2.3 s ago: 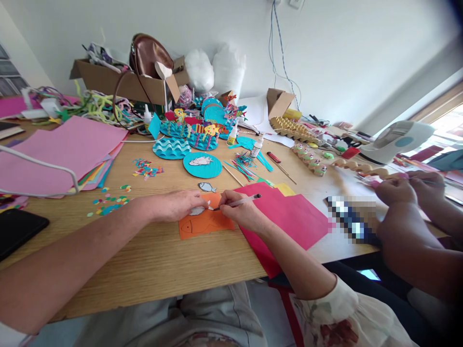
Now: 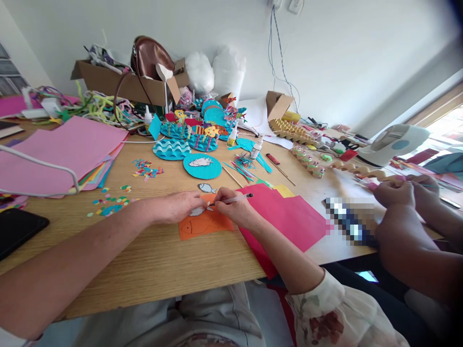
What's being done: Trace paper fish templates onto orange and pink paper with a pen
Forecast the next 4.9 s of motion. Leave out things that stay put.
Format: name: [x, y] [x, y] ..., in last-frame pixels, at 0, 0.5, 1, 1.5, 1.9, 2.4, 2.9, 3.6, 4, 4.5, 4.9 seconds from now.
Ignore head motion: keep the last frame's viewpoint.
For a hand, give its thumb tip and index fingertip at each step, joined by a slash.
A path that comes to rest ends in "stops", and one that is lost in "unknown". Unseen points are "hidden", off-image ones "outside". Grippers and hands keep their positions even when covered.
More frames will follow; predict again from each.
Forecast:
clear pen with black cap: [234, 200] [232, 198] [231, 197] [231, 197] [231, 197] [231, 194] [228, 195] [227, 196] [222, 195] [220, 192] [224, 195]
right hand: [217, 204]/[218, 205] [218, 201]/[218, 203] [218, 199]/[217, 201] [218, 200]/[216, 201] [216, 201]/[215, 202] [217, 198]/[216, 199] [214, 201]/[214, 202] [213, 203]/[212, 203] [209, 201]/[208, 203] [208, 200]/[207, 200] [213, 202]/[212, 202]

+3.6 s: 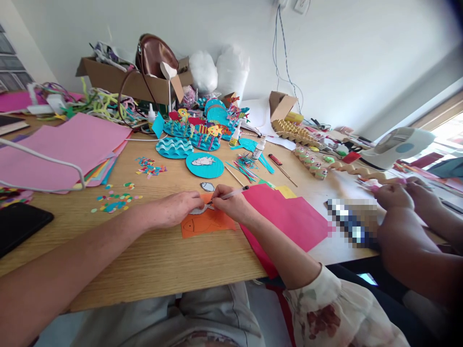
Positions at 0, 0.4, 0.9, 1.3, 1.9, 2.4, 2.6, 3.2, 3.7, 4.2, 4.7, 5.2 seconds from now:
clear pen with black cap: [229, 195] [225, 194] [223, 191] [227, 194] [223, 193] [215, 191] [213, 190] [211, 190] [206, 189] [213, 200] [215, 203] [215, 204]
left hand: [195, 209]/[201, 216] [195, 210]/[201, 217] [197, 211]/[206, 215] [196, 211]/[203, 216] [199, 211]/[207, 214] [201, 208]/[205, 211] [195, 214]/[207, 211] [187, 220]/[201, 214] [187, 219]/[201, 214] [188, 221]/[202, 214] [184, 215]/[194, 217] [194, 230]/[205, 225]
right hand: [216, 202]/[215, 202] [212, 200]/[211, 201] [211, 198]/[209, 198] [216, 201]/[214, 201] [211, 201]/[209, 201] [202, 200]/[201, 200] [201, 201]/[200, 200] [200, 200]/[198, 200] [194, 201]/[194, 201] [201, 198]/[199, 200] stops

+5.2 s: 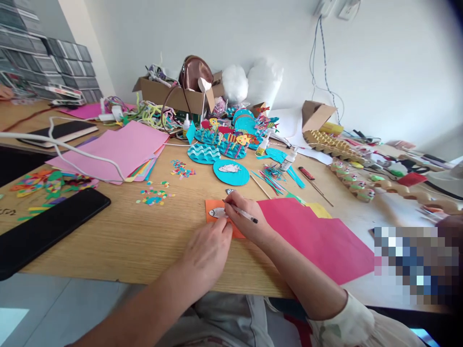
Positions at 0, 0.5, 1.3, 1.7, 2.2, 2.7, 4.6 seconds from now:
clear pen with black cap: [240, 211] [241, 209] [236, 198] [234, 198] [234, 198] [232, 198] [237, 197]
left hand: [219, 234]/[229, 230] [218, 228]/[225, 221] stops
right hand: [227, 204]/[225, 205] [227, 204]/[225, 206] [222, 206]/[221, 206] [220, 208]/[220, 208] [220, 207]/[219, 208] [217, 209]/[217, 210] [225, 205]/[223, 206]

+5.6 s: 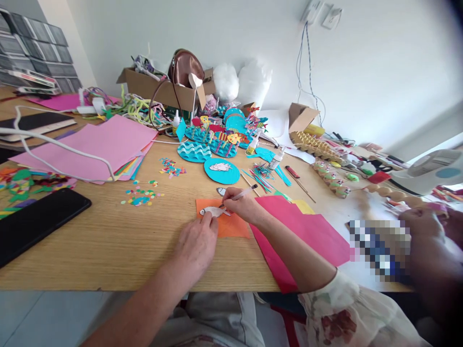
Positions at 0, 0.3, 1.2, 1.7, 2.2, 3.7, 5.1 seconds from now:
clear pen with black cap: [238, 195] [243, 197] [246, 195] [249, 194] [261, 224] [270, 249] [233, 222]
long white paper fish template: [213, 211] [214, 211] [215, 212] [214, 212] [218, 212] [165, 227] [158, 233]
left hand: [211, 226]/[214, 219] [212, 226]/[214, 221] [212, 226]/[214, 221] [210, 227]/[213, 222] [213, 216]/[218, 216] [156, 228]/[167, 226] [189, 204]/[202, 214]
right hand: [226, 205]/[224, 204] [231, 206]/[229, 207] [235, 203]/[233, 203] [237, 201]/[235, 200] [246, 213]/[240, 214] [252, 228]/[244, 226] [218, 214]/[214, 214]

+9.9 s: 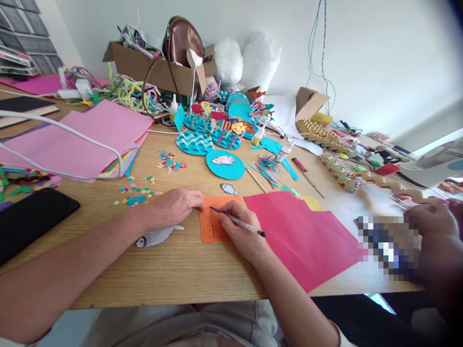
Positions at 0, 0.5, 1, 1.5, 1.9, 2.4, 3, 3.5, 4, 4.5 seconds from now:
right hand: [222, 215]/[218, 215] [226, 220]/[224, 222] [222, 216]/[221, 219] [227, 222]/[225, 223] [227, 222]/[225, 223] [223, 220]/[222, 222] stops

